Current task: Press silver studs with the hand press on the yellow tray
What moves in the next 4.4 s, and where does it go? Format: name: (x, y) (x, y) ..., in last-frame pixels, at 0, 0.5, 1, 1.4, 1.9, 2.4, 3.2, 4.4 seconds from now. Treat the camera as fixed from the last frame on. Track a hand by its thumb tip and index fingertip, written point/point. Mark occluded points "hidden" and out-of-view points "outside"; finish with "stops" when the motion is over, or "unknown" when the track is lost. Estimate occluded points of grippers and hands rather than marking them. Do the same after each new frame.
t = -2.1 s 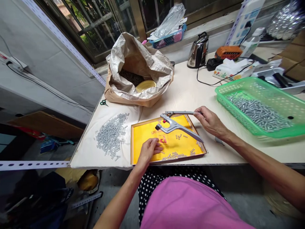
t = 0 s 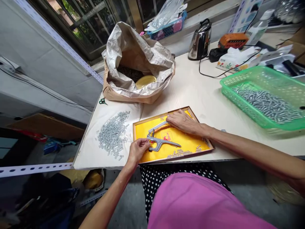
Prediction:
silver hand press pliers: (159, 139) (158, 139) (158, 141) (156, 145) (155, 145) (157, 138) (158, 133) (168, 135)
left hand: (152, 143)/(149, 142) (155, 145)/(150, 147) (155, 146)/(150, 149) (153, 150)/(148, 153) (151, 150)/(149, 145) (157, 141)/(156, 134) (171, 141)/(169, 140) (128, 139)/(130, 137)
right hand: (168, 122)/(169, 124) (167, 121)/(168, 124) (164, 133)/(164, 124) (164, 153)/(159, 128) (166, 147)/(160, 131) (165, 136)/(160, 135) (172, 119)/(175, 120) (180, 118)/(182, 120)

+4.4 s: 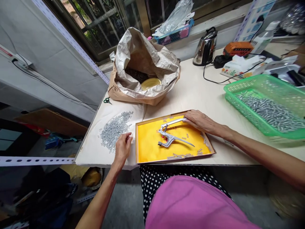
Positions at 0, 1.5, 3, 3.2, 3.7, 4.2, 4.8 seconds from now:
silver hand press pliers: (170, 137) (162, 140) (159, 145) stops
left hand: (132, 137)/(133, 136) (155, 143)/(154, 145) (152, 149)/(151, 151) (152, 149)/(151, 151) (152, 148)/(150, 151) (152, 148)/(150, 151) (160, 147)/(161, 133)
right hand: (183, 121)/(186, 122) (172, 124)/(174, 123) (167, 147)/(165, 128) (169, 149)/(165, 129) (167, 150)/(164, 130) (167, 150)/(164, 130) (164, 147)/(160, 131)

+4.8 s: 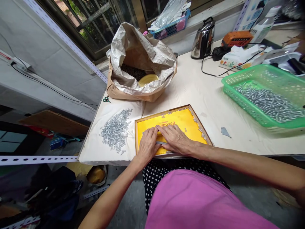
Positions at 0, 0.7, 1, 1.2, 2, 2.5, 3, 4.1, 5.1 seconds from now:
silver hand press pliers: (158, 141) (158, 135) (158, 139) (160, 133) (174, 122) (173, 118) (161, 133) (154, 134) (158, 136)
left hand: (158, 143)/(159, 129) (160, 137)/(157, 125) (153, 127)/(155, 122) (150, 119)/(151, 115) (153, 146)/(154, 148) (144, 130)/(146, 131) unknown
right hand: (162, 142)/(158, 127) (163, 135)/(161, 128) (165, 134)/(164, 135) (170, 131)/(171, 134) (182, 126)/(186, 129) (182, 125)/(183, 124) (167, 137)/(173, 138) (124, 139)/(132, 141) (163, 145)/(164, 142)

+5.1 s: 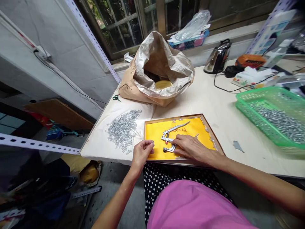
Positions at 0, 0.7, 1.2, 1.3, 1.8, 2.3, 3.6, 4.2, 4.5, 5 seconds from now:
silver hand press pliers: (171, 139) (173, 136) (172, 138) (172, 139) (172, 139) (173, 139) (177, 136) (175, 135) stops
left hand: (155, 143)/(152, 143) (169, 141)/(165, 145) (168, 146)/(166, 148) (169, 147)/(166, 148) (168, 147)/(166, 149) (168, 147)/(166, 149) (178, 139)/(177, 132) (165, 138)/(165, 137) (137, 150)/(137, 152) (139, 153)/(141, 154)
right hand: (174, 149)/(174, 147) (182, 142)/(179, 144) (180, 141)/(177, 143) (179, 142)/(178, 143) (180, 144)/(174, 126) (180, 143)/(179, 131) (179, 139)/(181, 132) (189, 123)/(191, 125) (190, 125)/(192, 127) (190, 125)/(192, 127)

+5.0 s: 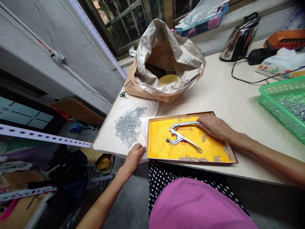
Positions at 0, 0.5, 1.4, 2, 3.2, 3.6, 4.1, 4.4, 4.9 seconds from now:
left hand: (143, 150)/(146, 151) (141, 146)/(141, 148) (165, 136)/(164, 137) stops
right hand: (197, 124)/(200, 126) (197, 124)/(201, 127) (193, 118)/(193, 120) (190, 117)/(192, 118) (184, 141)/(184, 117) (185, 140)/(183, 118) (184, 141)/(183, 119) (180, 140)/(181, 116) (182, 136)/(181, 120)

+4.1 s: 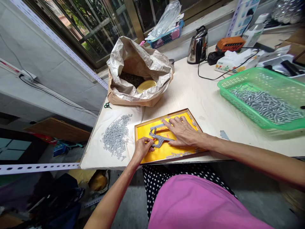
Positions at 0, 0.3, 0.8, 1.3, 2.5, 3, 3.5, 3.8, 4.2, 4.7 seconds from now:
left hand: (154, 141)/(153, 143) (155, 141)/(153, 142) (153, 141)/(152, 141) (159, 136)/(162, 126) (140, 137)/(139, 135) (127, 141)/(126, 142) (143, 141)/(144, 141) (143, 144)/(147, 146) (154, 141)/(153, 140) (159, 142)/(157, 143)
right hand: (168, 141)/(163, 121) (164, 141)/(161, 119) (166, 137)/(162, 122) (166, 134)/(159, 124) (173, 122)/(176, 124) (173, 124)/(175, 124) (174, 123)/(176, 124) (174, 124)/(175, 124) (172, 122)/(174, 121) (172, 121)/(173, 121)

